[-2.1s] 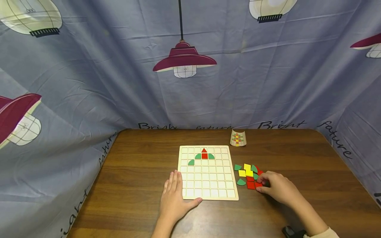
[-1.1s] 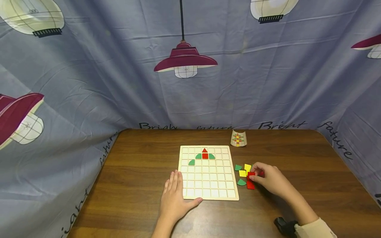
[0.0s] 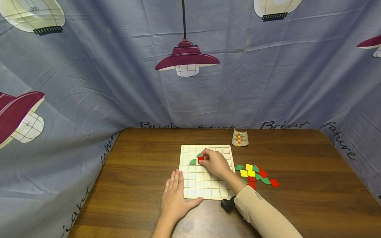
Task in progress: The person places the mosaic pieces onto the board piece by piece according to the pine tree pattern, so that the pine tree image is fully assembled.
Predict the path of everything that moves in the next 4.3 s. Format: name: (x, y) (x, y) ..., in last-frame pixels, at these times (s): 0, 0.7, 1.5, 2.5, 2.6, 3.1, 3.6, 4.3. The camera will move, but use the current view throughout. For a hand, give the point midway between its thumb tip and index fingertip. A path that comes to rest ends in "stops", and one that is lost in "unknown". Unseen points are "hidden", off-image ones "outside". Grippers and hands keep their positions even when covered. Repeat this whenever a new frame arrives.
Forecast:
yellow square tile: (249, 167) (249, 167) (249, 167) (250, 167) (250, 167) (244, 162) (216, 160) (207, 161)
right hand: (203, 161) (202, 164) (215, 164) (253, 169) (253, 168) (247, 163) (219, 160) (209, 163)

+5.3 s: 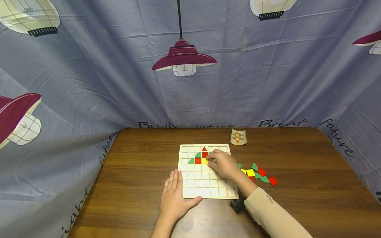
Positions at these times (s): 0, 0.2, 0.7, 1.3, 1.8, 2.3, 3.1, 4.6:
red square tile: (251, 184) (251, 184) (251, 184) (251, 184) (252, 183) (234, 167) (213, 160) (212, 161)
right hand: (211, 162) (223, 157) (254, 168) (255, 187) (255, 185) (238, 168) (216, 162) (251, 162)

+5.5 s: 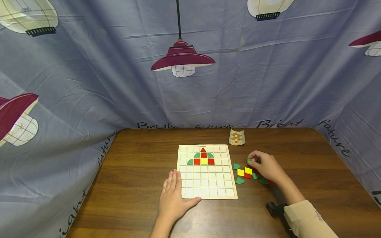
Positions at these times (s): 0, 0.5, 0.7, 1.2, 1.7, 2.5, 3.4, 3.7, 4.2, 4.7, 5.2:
green quarter-circle tile: (249, 161) (227, 160) (221, 160) (217, 160) stops
green quarter-circle tile: (240, 181) (240, 181) (240, 181) hidden hidden hidden (239, 180) (239, 182) (240, 180) (238, 175) (219, 169)
right hand: (252, 161) (230, 161) (224, 162) (219, 162) (219, 163) (221, 164) (241, 178) (242, 183) (243, 183) (238, 178) (222, 170)

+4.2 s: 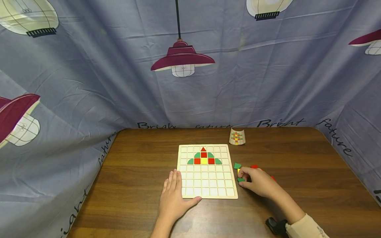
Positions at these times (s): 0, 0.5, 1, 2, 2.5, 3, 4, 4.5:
green quarter-circle tile: (240, 180) (238, 175) (220, 169) (198, 168) stops
right hand: (244, 182) (239, 178) (222, 170) (201, 169) (201, 167) (201, 169) (219, 168) (250, 175)

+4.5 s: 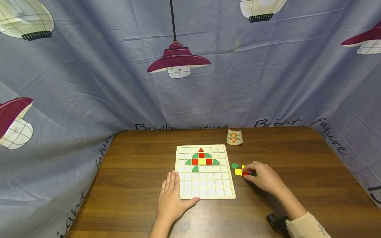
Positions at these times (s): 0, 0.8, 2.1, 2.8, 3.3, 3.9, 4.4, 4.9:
red square tile: (245, 174) (245, 173) (204, 167) stops
right hand: (247, 175) (248, 176) (207, 168) (205, 168) (205, 170) (234, 163) (238, 164) (239, 163)

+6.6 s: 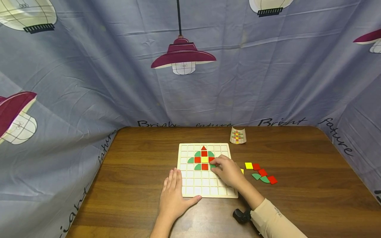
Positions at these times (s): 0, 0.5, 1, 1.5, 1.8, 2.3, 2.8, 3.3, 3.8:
green quarter-circle tile: (257, 176) (257, 176) (257, 176) (257, 176) (257, 176) (257, 176) (257, 176) (252, 175) (225, 171)
right hand: (214, 168) (214, 168) (214, 169) (213, 169) (215, 170) (242, 172) (259, 178) (254, 176) (227, 173)

